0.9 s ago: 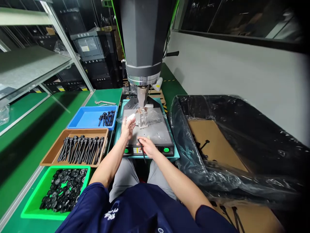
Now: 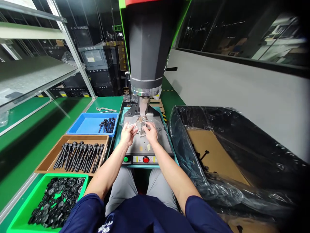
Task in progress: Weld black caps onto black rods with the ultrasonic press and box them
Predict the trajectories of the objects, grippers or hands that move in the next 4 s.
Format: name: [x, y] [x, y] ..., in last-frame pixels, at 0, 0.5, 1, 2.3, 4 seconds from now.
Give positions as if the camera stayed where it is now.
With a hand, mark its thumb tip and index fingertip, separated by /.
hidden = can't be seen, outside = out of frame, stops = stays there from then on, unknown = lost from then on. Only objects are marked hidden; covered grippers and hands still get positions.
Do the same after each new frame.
clear plastic film: [137, 124] [137, 122] [137, 121] [144, 126] [146, 125]
left hand: [134, 124]/[128, 122] [136, 122]/[132, 120] [135, 122]/[131, 120] [137, 128]/[131, 125] [125, 161]/[118, 154]
right hand: [144, 126]/[144, 124] [143, 119]/[144, 116] [143, 118]/[143, 118] [156, 127]/[152, 127] [168, 160]/[174, 155]

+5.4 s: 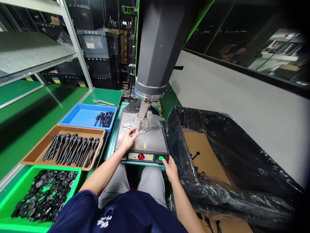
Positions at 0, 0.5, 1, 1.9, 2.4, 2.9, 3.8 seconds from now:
black rod with cap: [140, 124] [140, 124] [142, 122] [144, 123] [143, 121] [144, 129] [146, 148]
left hand: [138, 133]/[136, 129] [135, 119]/[136, 119] [136, 119]/[135, 116] [137, 119]/[134, 115] [137, 119]/[134, 114] [137, 119]/[134, 114] [133, 133]/[131, 132]

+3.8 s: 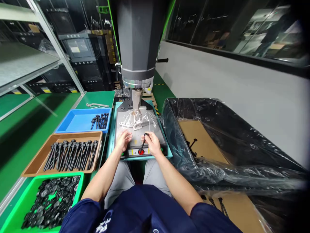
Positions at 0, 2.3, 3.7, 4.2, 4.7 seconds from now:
round black cap: hidden hidden hidden [75, 164] [129, 132]
left hand: [130, 131]/[128, 130] [76, 162]/[75, 162] [65, 199]/[62, 204] [77, 165]/[75, 168] [129, 137]/[125, 135]

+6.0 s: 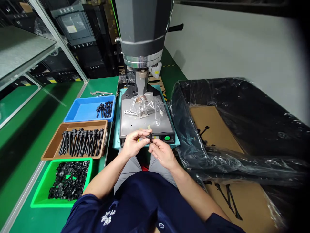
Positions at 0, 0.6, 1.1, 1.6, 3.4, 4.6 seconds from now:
black rod: [153, 144] [157, 148] [164, 132] [170, 129] [152, 112] [143, 104]
round black cap: [149, 136] [153, 134] [167, 122] [173, 121] [152, 105] [142, 99]
left hand: [149, 141]/[148, 135] [152, 138]/[150, 129] [133, 107]/[138, 110] [119, 100]/[120, 99] [140, 109]/[145, 107] [139, 108]/[143, 106]
right hand: [151, 143]/[149, 147] [155, 133]/[151, 135] [165, 118]/[165, 122] [165, 120]/[169, 120] [149, 107]/[150, 104] [140, 100]/[141, 97]

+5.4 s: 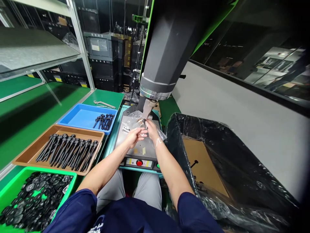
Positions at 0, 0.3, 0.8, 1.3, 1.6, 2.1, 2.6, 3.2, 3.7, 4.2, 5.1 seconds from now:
left hand: [141, 128]/[144, 129] [141, 128]/[144, 129] [142, 129]/[145, 129] [142, 130]/[145, 131] [142, 130]/[144, 131] [141, 130]/[143, 131] [136, 129]/[138, 131] [130, 116]/[125, 114] [131, 119]/[125, 115] [131, 120]/[125, 115] [116, 137]/[114, 134]

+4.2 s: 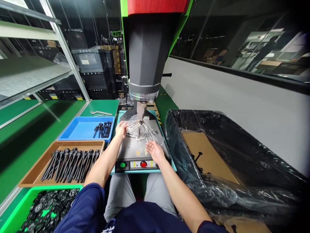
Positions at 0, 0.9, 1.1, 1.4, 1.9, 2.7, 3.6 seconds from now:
left hand: [128, 124]/[123, 121] [117, 143]/[114, 140] [120, 161]/[114, 154] [121, 165]/[116, 156] [121, 166]/[116, 157] [140, 140]/[137, 136] [148, 139]/[145, 132]
right hand: [153, 140]/[149, 141] [168, 163]/[171, 161] unknown

